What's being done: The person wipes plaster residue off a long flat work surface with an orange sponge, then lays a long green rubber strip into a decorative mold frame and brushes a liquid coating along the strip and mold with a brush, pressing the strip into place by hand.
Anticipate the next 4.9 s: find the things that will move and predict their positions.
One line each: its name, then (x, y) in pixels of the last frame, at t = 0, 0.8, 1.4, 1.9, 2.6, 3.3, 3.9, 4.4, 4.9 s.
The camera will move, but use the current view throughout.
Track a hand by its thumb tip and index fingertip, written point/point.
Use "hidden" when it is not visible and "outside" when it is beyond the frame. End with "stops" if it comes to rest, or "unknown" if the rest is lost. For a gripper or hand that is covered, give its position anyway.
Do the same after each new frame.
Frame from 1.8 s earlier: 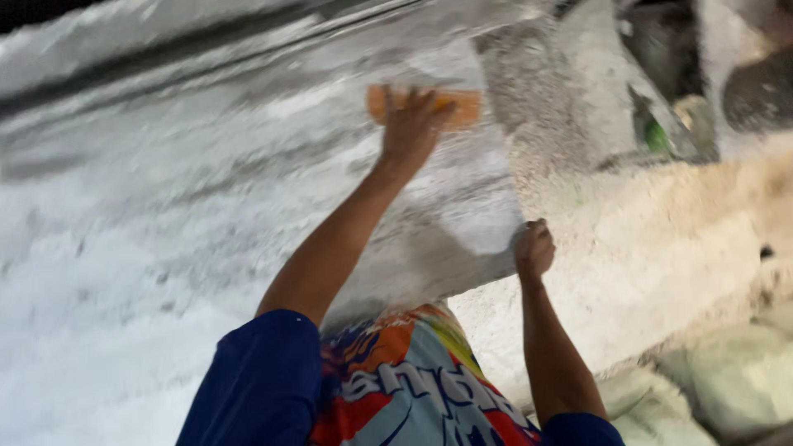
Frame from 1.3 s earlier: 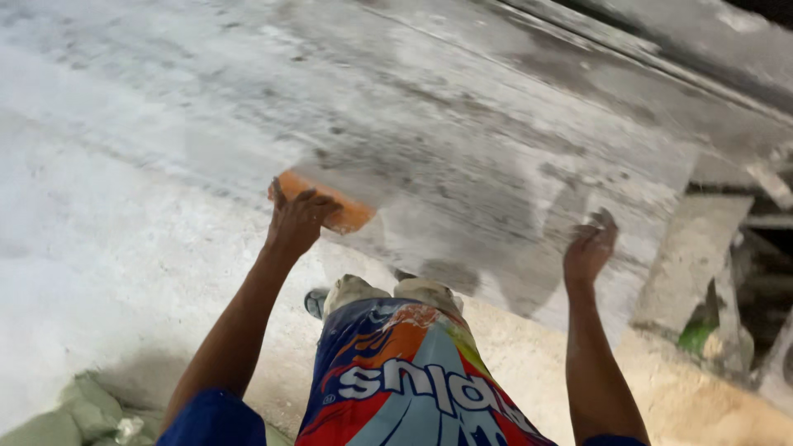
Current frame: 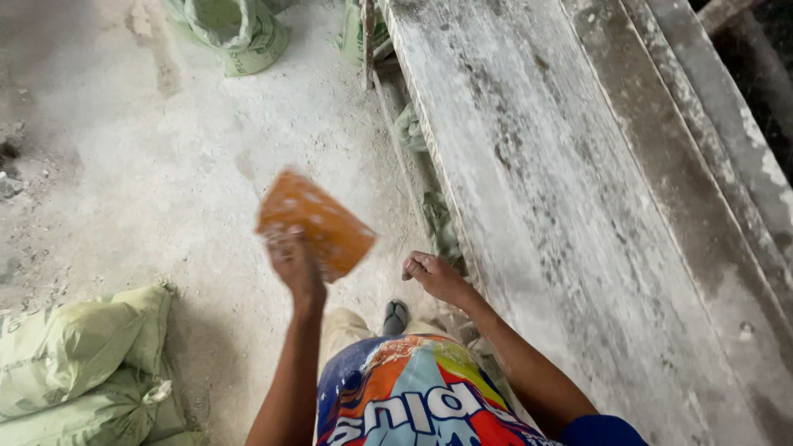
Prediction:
orange plastic scraper: (317, 225) (331, 60) outside outside outside outside outside outside outside
ornate patterned brown mold strip: (675, 198) (675, 198) (675, 198) (675, 198) (675, 198) (675, 198) (675, 198) (675, 198) (618, 266)
left hand: (294, 230)/(286, 222) (326, 65)/(327, 55) outside outside outside outside outside (535, 15)/(560, 5) (568, 30)/(587, 10)
right hand: (408, 264)/(408, 275) (394, 92)/(397, 100) (436, 33)/(436, 40) (429, 11)/(431, 17) (444, 53)/(450, 58) (446, 30)/(452, 35) (441, 67)/(445, 72) (471, 85)/(462, 91) (502, 184)/(497, 181)

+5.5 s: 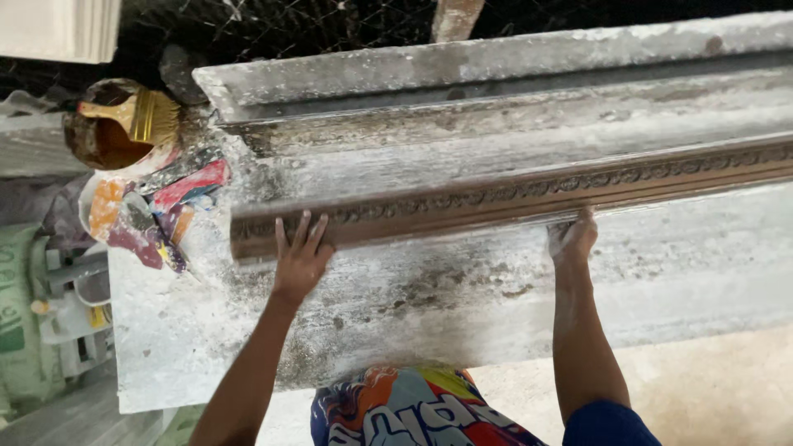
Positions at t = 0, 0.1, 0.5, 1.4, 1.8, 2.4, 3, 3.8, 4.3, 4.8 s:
ornate patterned brown mold strip: (514, 196) (530, 221) (562, 287) (551, 286) (544, 262) (545, 251) (535, 258) (582, 241) stops
plain brown mold strip: (520, 111) (520, 111) (520, 111) (520, 111) (520, 111) (520, 111) (520, 111) (541, 101) (570, 147) (563, 158)
left hand: (327, 250)/(323, 253) (335, 275)/(330, 278) (309, 328)/(308, 318) (324, 318)/(332, 284) (333, 308)/(315, 256) (270, 267)/(226, 271) (271, 248)/(245, 270) (420, 132)/(411, 89) (412, 192)/(419, 175) (417, 201)/(417, 192)
right hand: (594, 200)/(579, 188) (598, 218)/(586, 206) (574, 258)/(560, 261) (576, 263)/(555, 268) (564, 261)/(547, 281) (521, 288)/(517, 288) (471, 279)/(501, 260) (549, 272)/(548, 259) (670, 205)/(658, 201) (651, 174)/(639, 190)

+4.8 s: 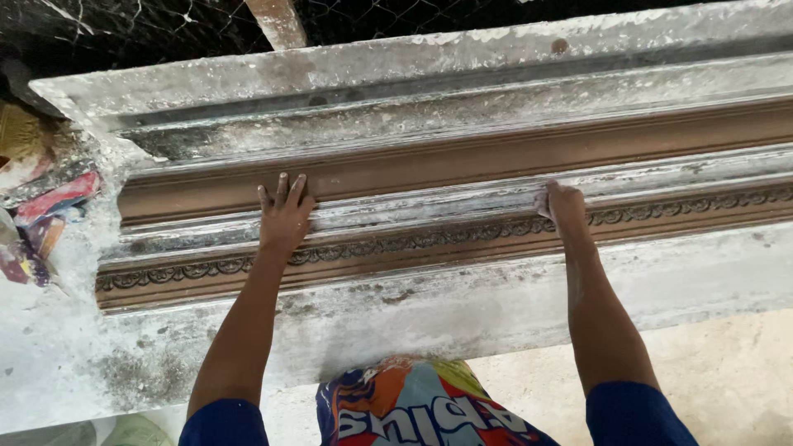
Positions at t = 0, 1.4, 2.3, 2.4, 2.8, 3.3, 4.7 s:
plain brown mold strip: (452, 162) (374, 203) stops
green mold strip: hidden (451, 126) (500, 286) (492, 303) (468, 322) (454, 316) (434, 327)
left hand: (312, 209)/(308, 200) (309, 141)/(309, 135) (285, 358)/(279, 361) (281, 368)/(273, 373) (288, 374)/(283, 372) (297, 373)/(289, 330) (155, 352)/(141, 362)
right hand: (550, 176)/(541, 192) (517, 196)/(512, 196) (587, 277)/(593, 275) (581, 295)/(583, 292) (565, 317)/(562, 312) (554, 314)/(529, 311) (525, 316)/(560, 309)

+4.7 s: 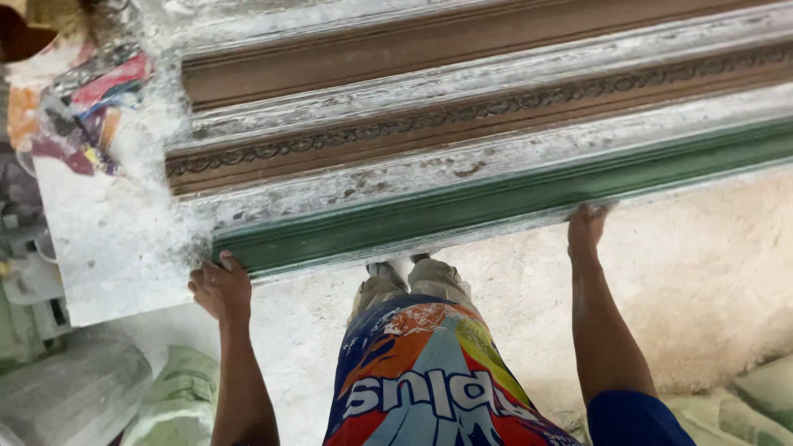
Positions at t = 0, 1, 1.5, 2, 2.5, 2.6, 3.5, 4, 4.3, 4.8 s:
ornate patterned brown mold strip: (477, 119) (477, 119) (477, 119) (477, 119) (477, 119) (477, 119) (449, 134) (439, 136) (445, 131) (432, 127)
plain brown mold strip: (465, 40) (494, 20) (495, 47) (488, 15) (439, 7) outside stops
green mold strip: (502, 201) (525, 207) (525, 207) (525, 207) (525, 207) (525, 207) (525, 207) (525, 207) (525, 207) (507, 213)
left hand: (222, 251)/(208, 264) (230, 81)/(206, 58) (163, 87)/(165, 75) (153, 48)/(141, 60) (262, 7)/outside (253, 20)/outside (208, 173)/(186, 199) (209, 171)/(188, 194) (214, 165)/(192, 181) (219, 155)/(200, 178)
right hand: (583, 195)/(617, 187) (571, 83)/(577, 73) (624, 54)/(625, 63) outside outside outside (446, 155)/(495, 143) (458, 146)/(507, 134) (453, 145)/(485, 135) (485, 208)/(525, 199)

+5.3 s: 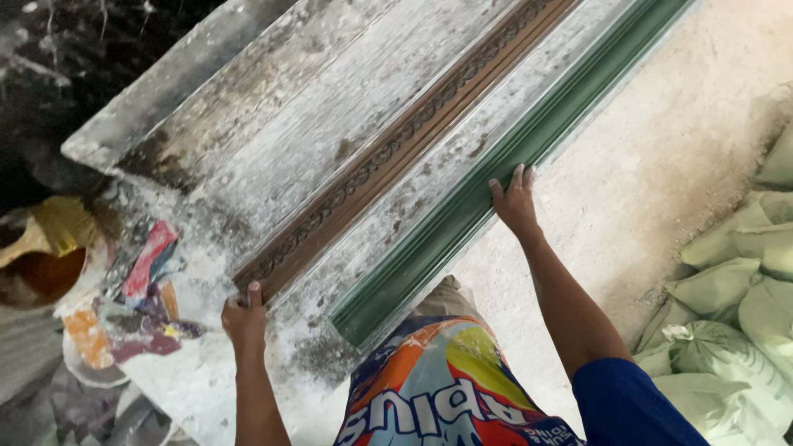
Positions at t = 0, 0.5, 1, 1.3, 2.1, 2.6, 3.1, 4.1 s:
ornate patterned brown mold strip: (403, 142) (417, 128) stops
green mold strip: (508, 167) (508, 151) (484, 176) (455, 208) stops
wooden-handled paintbrush: (47, 230) (47, 230) (47, 230) (47, 230) (80, 216) (31, 246) outside (198, 302)
left hand: (257, 278)/(251, 302) (280, 293)/(268, 307) (332, 299)/(330, 321) (235, 300)/(209, 286) (57, 195)/(69, 206) (59, 234)/(46, 231) (13, 271)/outside (207, 299)/(204, 274)
right hand: (490, 179)/(523, 161) (484, 177)/(516, 154) (477, 174)/(509, 145) (359, 219)/(361, 214) (240, 302)/(235, 290) (274, 298)/(276, 292) (272, 290)/(269, 286) (404, 278)/(397, 265)

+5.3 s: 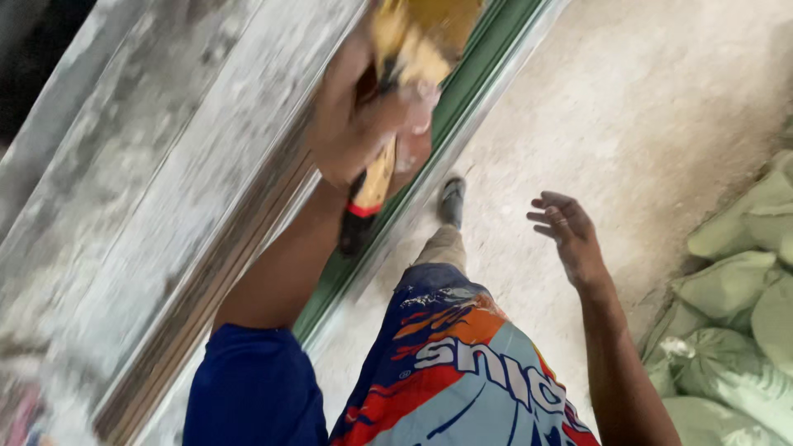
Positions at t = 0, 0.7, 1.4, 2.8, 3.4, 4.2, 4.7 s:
wooden-handled paintbrush: (394, 105) outside outside outside outside (60, 395) outside
left hand: (424, 124)/(418, 92) outside outside outside outside (139, 359)/(118, 360) outside
right hand: (551, 210)/(543, 198) (708, 2)/(687, 5) outside outside (477, 0)/(460, 19) (283, 247)/(279, 245) (265, 315)/(248, 300)

